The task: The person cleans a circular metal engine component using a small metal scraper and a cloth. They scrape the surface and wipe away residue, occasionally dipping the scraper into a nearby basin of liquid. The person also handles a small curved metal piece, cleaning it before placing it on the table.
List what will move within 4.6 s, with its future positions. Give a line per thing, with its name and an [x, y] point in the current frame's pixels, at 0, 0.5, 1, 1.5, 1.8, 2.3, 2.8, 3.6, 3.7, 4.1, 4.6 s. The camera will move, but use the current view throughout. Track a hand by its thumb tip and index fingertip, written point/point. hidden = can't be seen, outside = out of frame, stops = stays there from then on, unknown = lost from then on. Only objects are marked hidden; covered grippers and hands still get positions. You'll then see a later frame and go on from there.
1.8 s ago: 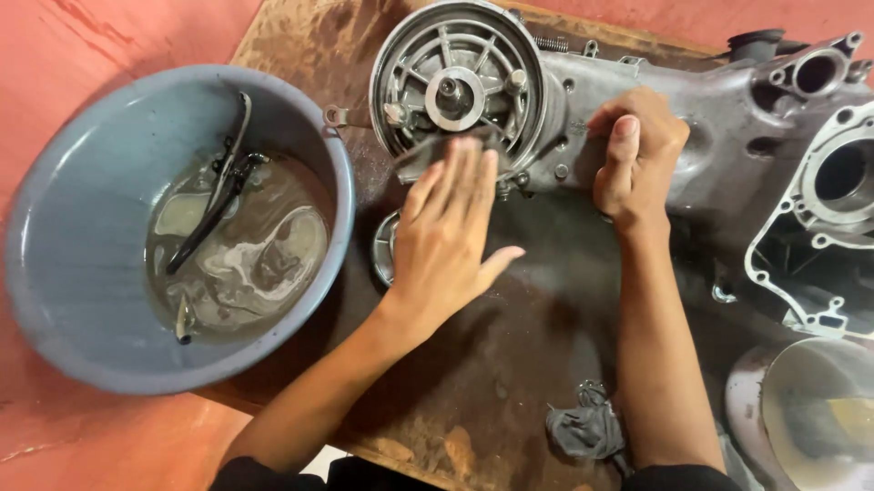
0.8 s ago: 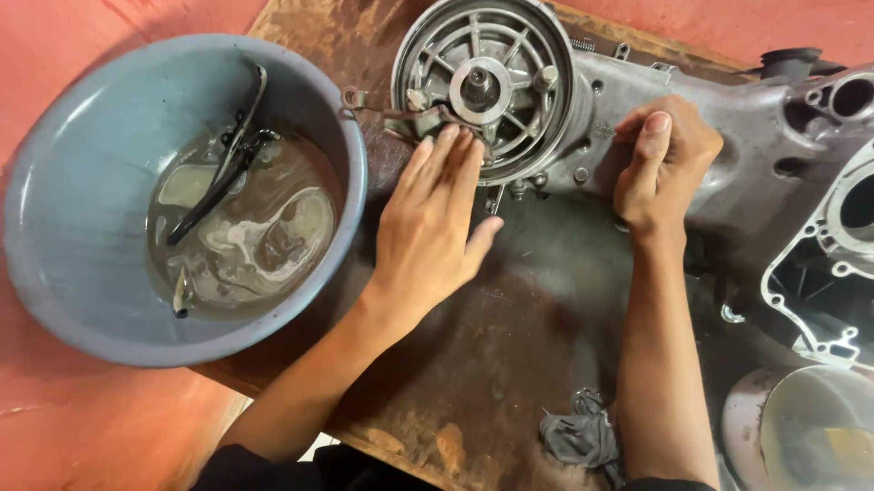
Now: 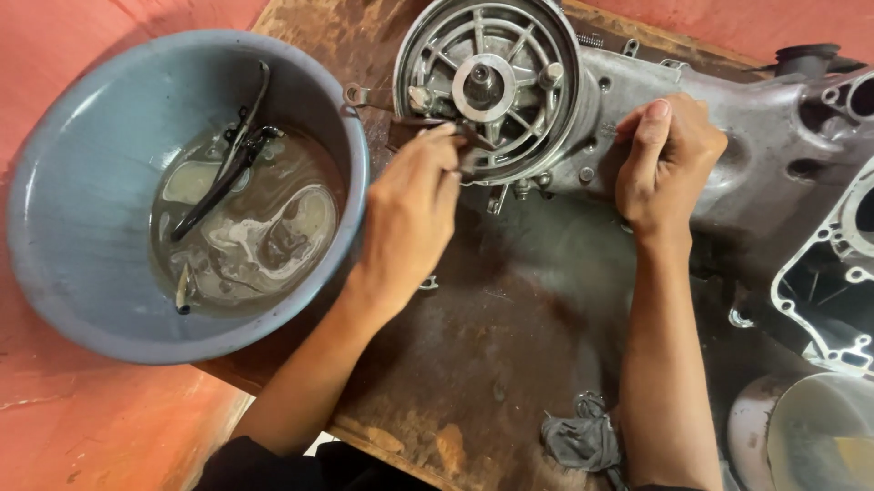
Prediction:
folded grey-brown sandpaper piece: [444, 139] [456, 150] [453, 146] [476, 153] [480, 156] [481, 149] [476, 136] [485, 130] [484, 131] [484, 136] [469, 157]
left hand: [457, 165]/[449, 164] [501, 236]/[469, 147] [503, 218]/[472, 153] [463, 134]/[461, 122] [479, 126]/[461, 124] [470, 139]/[457, 113] [475, 130]/[467, 120] [474, 133]/[463, 130] [475, 132]/[469, 125] [468, 137]/[458, 131] [453, 143]/[447, 128]
right hand: [657, 100]/[625, 141] [652, 104]/[622, 141] [644, 110]/[621, 139] [637, 107]/[616, 142] [638, 106]/[613, 144] [645, 106]/[614, 143] [640, 106]/[613, 145] [631, 103]/[609, 137] stops

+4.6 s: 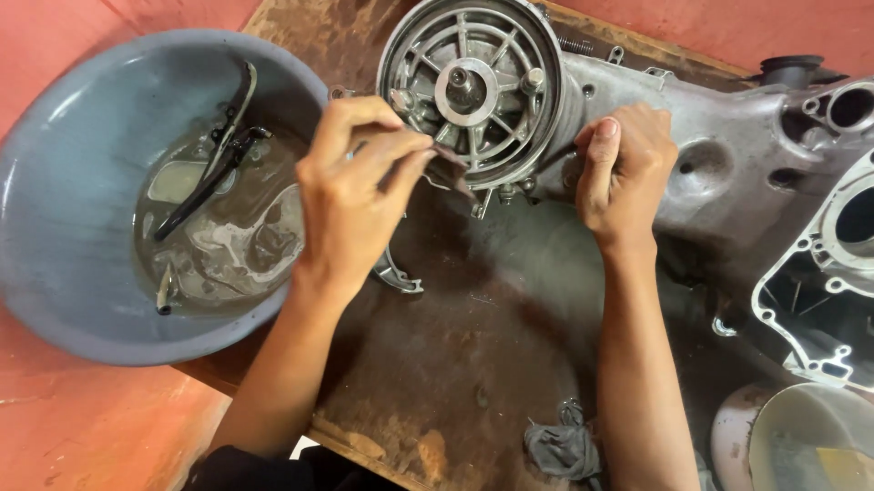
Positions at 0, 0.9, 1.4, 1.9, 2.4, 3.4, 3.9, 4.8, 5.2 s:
folded grey-brown sandpaper piece: [444, 164] [444, 134] [456, 154] [450, 149] [459, 153] [435, 145] [506, 177] [450, 156] [445, 168]
left hand: [428, 149]/[421, 135] [475, 187]/[438, 127] [478, 224]/[466, 169] [465, 200]/[446, 147] [441, 218]/[452, 162] [437, 230]/[439, 162] [499, 237]/[509, 178] [442, 188]/[447, 183] [427, 188]/[434, 179]
right hand: [605, 117]/[588, 148] [580, 118]/[594, 153] [570, 130]/[592, 156] [561, 137]/[591, 161] stops

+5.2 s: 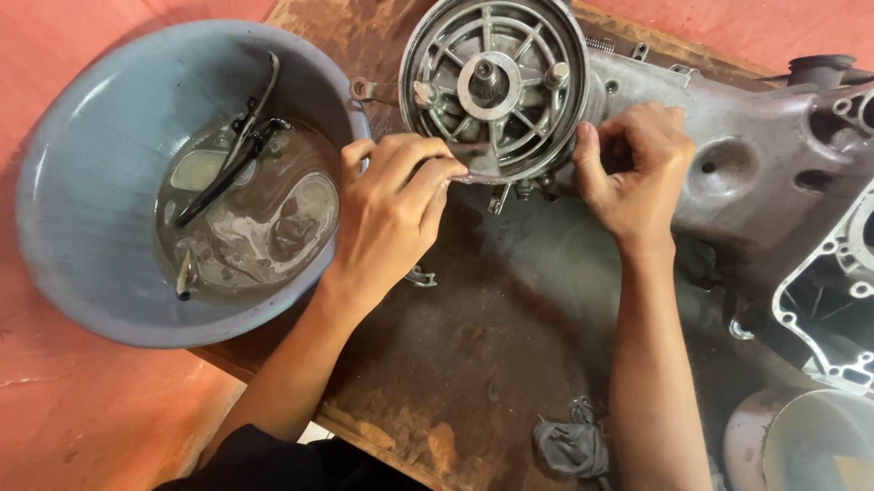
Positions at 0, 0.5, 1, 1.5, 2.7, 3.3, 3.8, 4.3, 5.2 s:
folded grey-brown sandpaper piece: [467, 161] [471, 186] [525, 195] [459, 192] [571, 174] [588, 115] [585, 77] [590, 120] [573, 76]
left hand: [448, 181]/[457, 171] [449, 174]/[451, 177] [501, 221]/[518, 176] [448, 202]/[455, 163] [535, 256]/[550, 190] [469, 238]/[481, 186] [473, 249]/[477, 194] [463, 249]/[478, 198] [469, 272]/[472, 236]
right hand: [582, 125]/[605, 156] [575, 128]/[605, 159] [580, 128]/[608, 158] [578, 128]/[607, 159] [602, 132]/[612, 126] [629, 123]/[634, 106] [596, 108]/[586, 45] [627, 175]/[590, 117] [583, 78]/[589, 28]

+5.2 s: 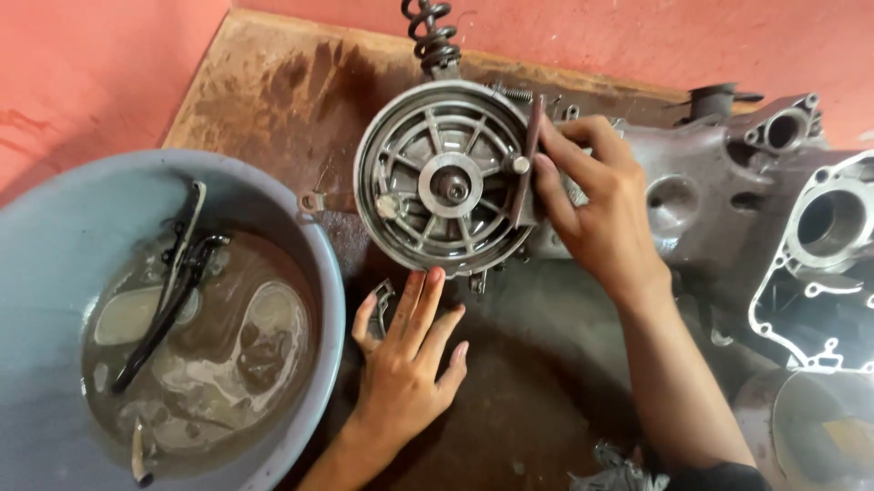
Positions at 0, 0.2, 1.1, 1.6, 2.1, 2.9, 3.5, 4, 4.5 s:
folded grey-brown sandpaper piece: [529, 158] [502, 118] [505, 221] [524, 139] [467, 259] [484, 266] [533, 205] [489, 230] [477, 231]
left hand: [462, 348]/[457, 312] [460, 353]/[457, 321] [453, 357]/[445, 330] [456, 361]/[447, 335] [457, 364]/[447, 330] [458, 362]/[451, 329] [459, 358]/[454, 314] [459, 360]/[454, 304] [463, 366]/[451, 310]
right hand: [538, 159]/[535, 116] [507, 110]/[489, 83] [516, 228]/[530, 205] [528, 146]/[528, 118] [473, 290]/[465, 238] [482, 290]/[480, 251] [501, 251]/[531, 195] [477, 319]/[489, 258] [468, 284]/[479, 228]

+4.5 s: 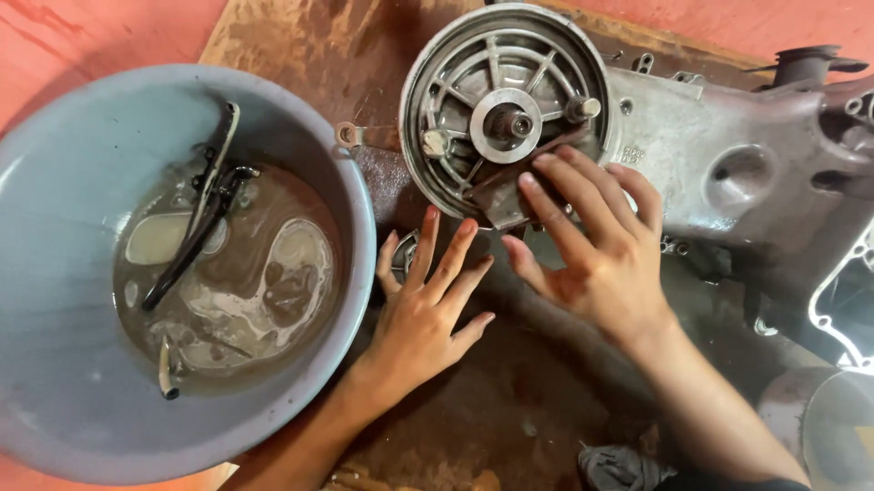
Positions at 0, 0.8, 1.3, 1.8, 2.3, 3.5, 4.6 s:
folded grey-brown sandpaper piece: [526, 180] [482, 213] [488, 184] [459, 193] [435, 158] [430, 141] [424, 133]
left hand: [490, 323]/[484, 264] [481, 307]/[469, 251] [518, 288]/[503, 197] [491, 289]/[458, 191] [501, 252]/[444, 152] [477, 185]/[425, 138] [494, 187]/[420, 125]
right hand: [509, 237]/[528, 177] [499, 311]/[480, 241] [524, 296]/[519, 232] [631, 222]/[638, 104] [585, 226]/[623, 91] [571, 221]/[628, 89] [556, 220]/[625, 87]

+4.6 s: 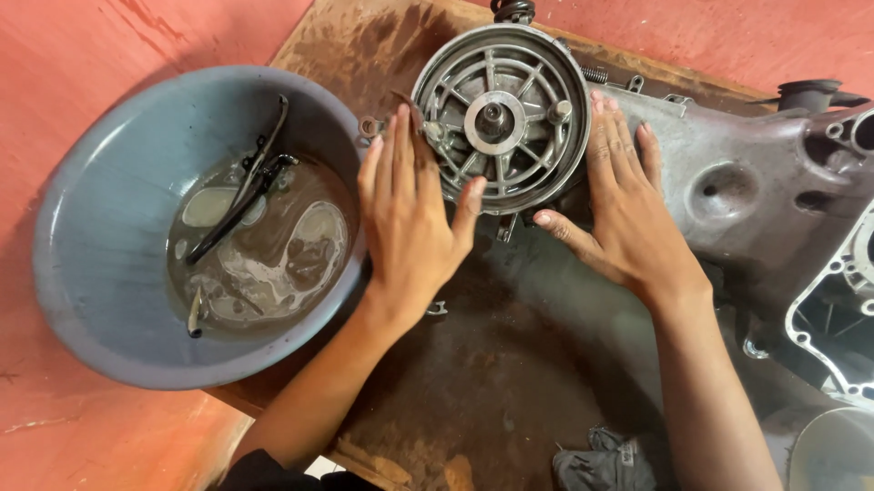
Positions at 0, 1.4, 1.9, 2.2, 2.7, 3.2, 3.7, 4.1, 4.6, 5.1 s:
folded grey-brown sandpaper piece: [415, 125] [420, 132] [433, 148] [435, 203] [418, 235] [434, 261] [397, 163] [434, 124] [414, 135] [416, 138]
left hand: [476, 180]/[418, 123] [430, 140]/[422, 132] [434, 164]/[425, 147] [424, 210]/[421, 200] [356, 119]/[349, 133] [464, 286]/[426, 255] [381, 159]/[375, 154] [402, 127]/[423, 119] [410, 129]/[417, 99] [411, 134]/[404, 118]
right hand: [534, 218]/[600, 104] [529, 210]/[602, 100] [524, 218]/[599, 103] [516, 230]/[600, 103] [515, 229]/[594, 104] stops

